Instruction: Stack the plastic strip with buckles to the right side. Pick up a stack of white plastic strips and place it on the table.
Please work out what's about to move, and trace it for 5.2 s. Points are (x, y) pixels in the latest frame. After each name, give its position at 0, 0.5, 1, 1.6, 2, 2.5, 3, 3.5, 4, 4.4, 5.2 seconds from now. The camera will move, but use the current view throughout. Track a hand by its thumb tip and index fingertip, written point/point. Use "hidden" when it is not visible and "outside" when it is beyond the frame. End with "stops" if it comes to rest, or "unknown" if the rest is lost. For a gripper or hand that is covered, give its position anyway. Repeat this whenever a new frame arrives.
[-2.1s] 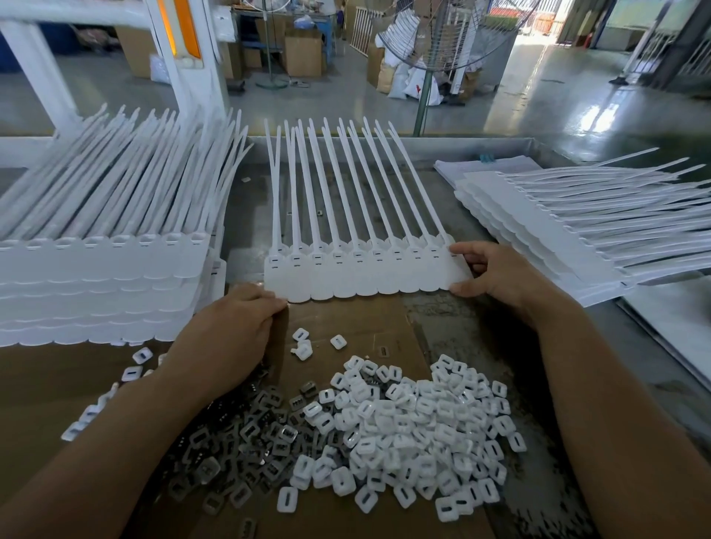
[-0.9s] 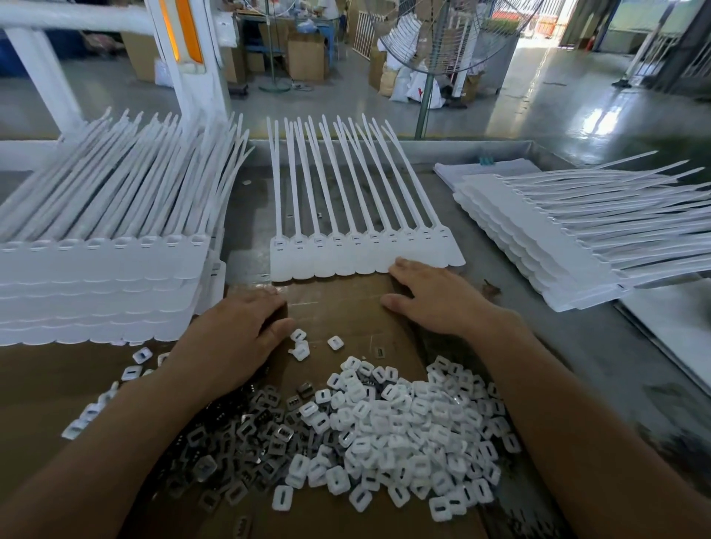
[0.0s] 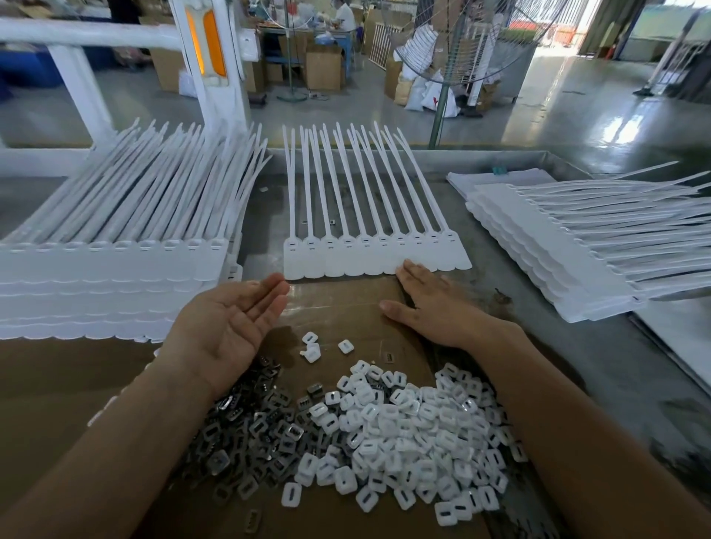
white plastic seal strip: (129, 227) (129, 227) (127, 226) (119, 212) (110, 168) (179, 179) (276, 201) (347, 189) (364, 238) (370, 241) (370, 248)
left hand: (262, 285)/(277, 275) (247, 270)/(261, 260) (180, 240)/(185, 240) (199, 231)/(216, 228) (221, 224)/(240, 216) (297, 241)/(315, 244) (345, 278)/(341, 300) (236, 250)/(225, 217) (271, 284)/(276, 256) (277, 286)/(286, 263) (270, 309)/(308, 282)
right hand: (379, 303)/(395, 263) (379, 303)/(394, 263) (379, 302)/(394, 263) (380, 302)/(393, 263) (379, 301)/(393, 262) (350, 254)/(339, 257) (349, 263)/(350, 239) (463, 240)/(454, 217) (467, 266)/(463, 253) (473, 266)/(471, 254) (471, 274)/(469, 268)

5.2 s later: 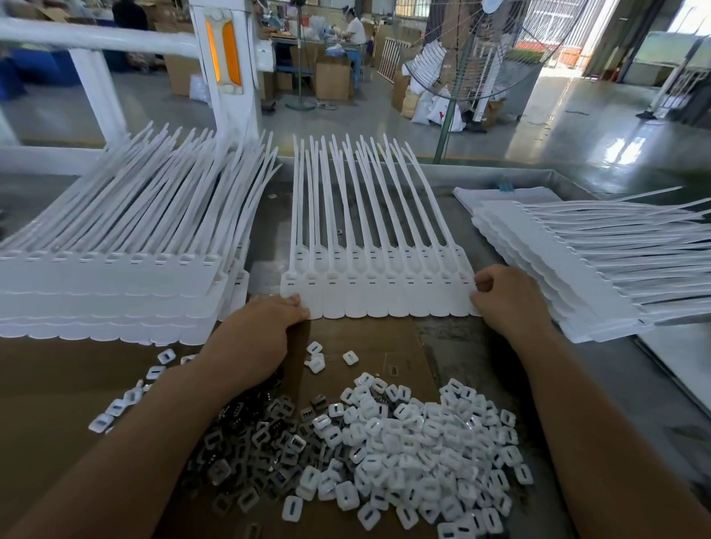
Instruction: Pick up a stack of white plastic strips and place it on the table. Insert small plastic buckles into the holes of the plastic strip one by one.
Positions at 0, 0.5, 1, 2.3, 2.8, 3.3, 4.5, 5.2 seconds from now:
small dark buckle: (393, 370) (392, 370) (390, 371) (295, 281) stops
small dark buckle: (318, 401) (318, 401) (318, 401) (318, 401) (318, 401) (318, 401) (317, 400) (311, 385)
left hand: (275, 317)/(314, 292) (275, 320)/(312, 295) (290, 314)/(318, 295) (304, 323)/(326, 311) (300, 321)/(328, 305) (297, 320)/(327, 314) (292, 323)/(325, 302) (296, 326)/(326, 302)
right hand: (477, 290)/(475, 284) (380, 371)/(379, 361) (383, 363)/(382, 359) (298, 273)/(295, 279) (303, 275)/(293, 272) (306, 337)/(304, 337) (307, 392)/(298, 393) (297, 371)/(313, 380)

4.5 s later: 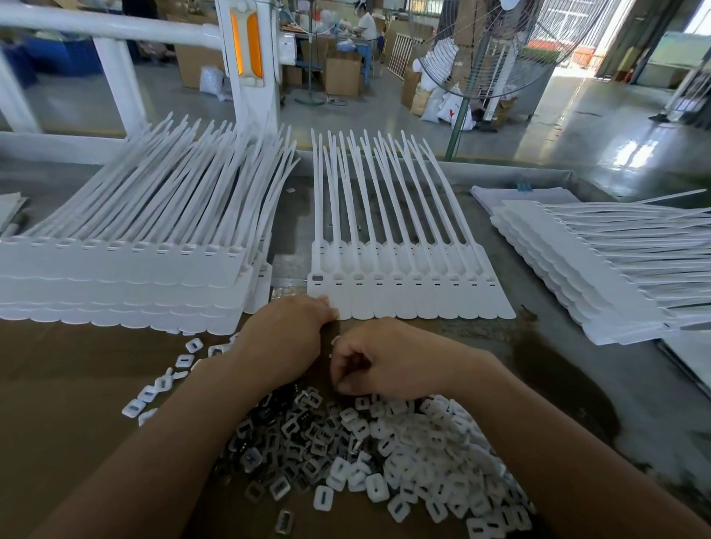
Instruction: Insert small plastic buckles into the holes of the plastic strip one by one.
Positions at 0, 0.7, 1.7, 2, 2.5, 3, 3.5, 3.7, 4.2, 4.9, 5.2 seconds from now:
small dark buckle: (342, 392) (338, 377) (352, 278) (337, 274) stops
small dark buckle: hidden (342, 392) (342, 392) (342, 392) (342, 392) (342, 392) (342, 392) (342, 392) (342, 394) (368, 270) (359, 276)
left hand: (315, 316)/(347, 296) (320, 319)/(348, 296) (326, 309)/(345, 305) (324, 312)/(345, 306) (325, 313)/(346, 306) (326, 310)/(348, 301) (326, 315)/(351, 306) (319, 317)/(351, 303) (318, 315)/(343, 314) (320, 312)/(348, 300) (323, 312)/(344, 304)
right hand: (333, 384)/(324, 385) (324, 364)/(340, 372) (355, 273)/(341, 270) (342, 270)/(326, 267) (353, 267)/(329, 265) (362, 272)/(333, 265) (345, 335)/(334, 334) (340, 380)/(324, 374) (339, 387)/(327, 380) (371, 265)/(363, 269) (369, 271)/(355, 278)

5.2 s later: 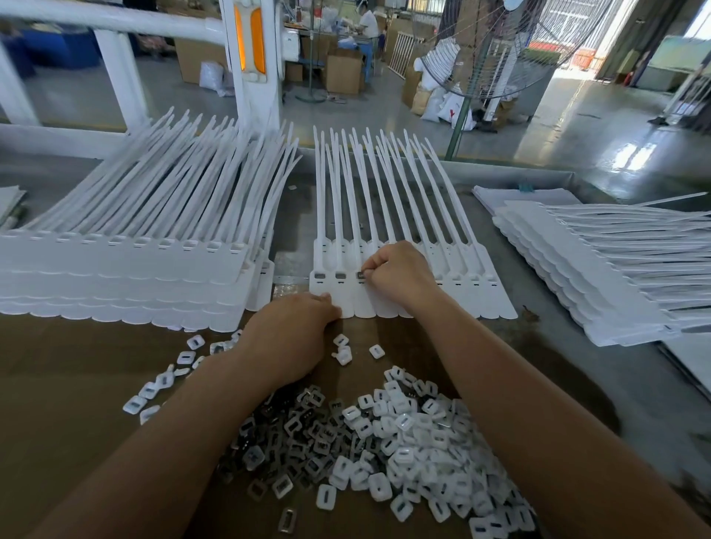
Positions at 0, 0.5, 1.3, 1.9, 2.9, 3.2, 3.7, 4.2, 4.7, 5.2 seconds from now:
small dark buckle: hidden hidden hidden hidden (316, 392) (315, 389) (339, 354) (391, 271) (381, 275) (381, 275)
right hand: (371, 270)/(357, 277) (359, 270)/(363, 268) (367, 270)/(357, 269) (386, 287)/(358, 263) (312, 393)/(298, 380) (313, 383)/(308, 386) (336, 352)/(338, 355) (392, 270)/(380, 261) (380, 272)/(373, 268) (384, 269)/(376, 266)

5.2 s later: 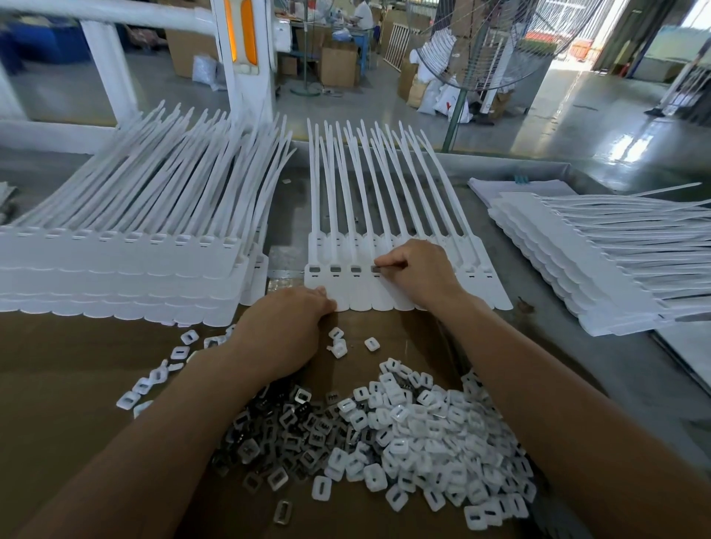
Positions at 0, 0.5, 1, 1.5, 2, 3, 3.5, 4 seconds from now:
small dark buckle: hidden hidden hidden (331, 398) (325, 383) (354, 314) (396, 266) (395, 268)
right hand: (379, 262)/(371, 259) (383, 263)/(375, 254) (325, 379)/(313, 370) (321, 388)/(324, 376) (316, 375)/(311, 372) (345, 310)/(352, 320) (397, 258)/(388, 258) (391, 265)/(393, 259)

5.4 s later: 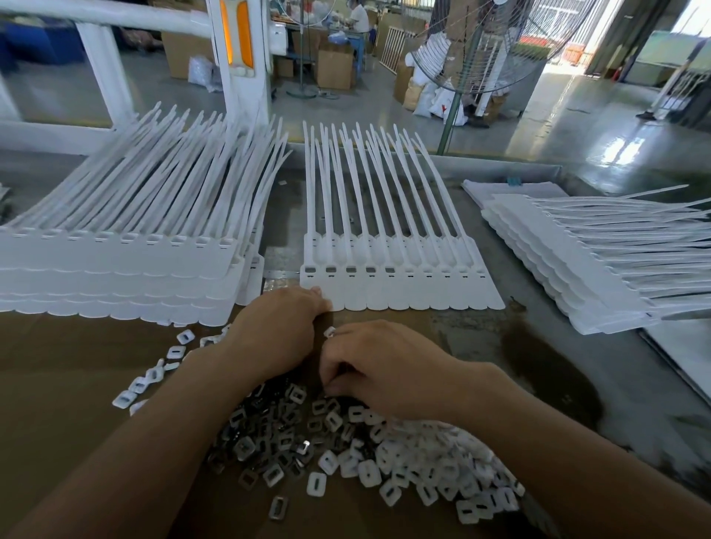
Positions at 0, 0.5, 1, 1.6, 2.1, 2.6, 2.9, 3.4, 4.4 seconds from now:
small dark buckle: (330, 391) (341, 344) (350, 358) (419, 261) (408, 269) (407, 270) (408, 269) (409, 270) hidden
small dark buckle: hidden hidden hidden (335, 361) (335, 361) (335, 361) (335, 361) (335, 361) (389, 310)
left hand: (316, 309)/(335, 306) (317, 307)/(345, 291) (309, 307)/(339, 284) stops
right hand: (320, 382)/(317, 383) (348, 350)/(332, 342) (342, 357)/(353, 359) (413, 262)/(411, 257) (409, 257)/(401, 265) (408, 258)/(402, 264) (407, 257)/(402, 259) (334, 342)/(355, 348) (378, 317)/(379, 308)

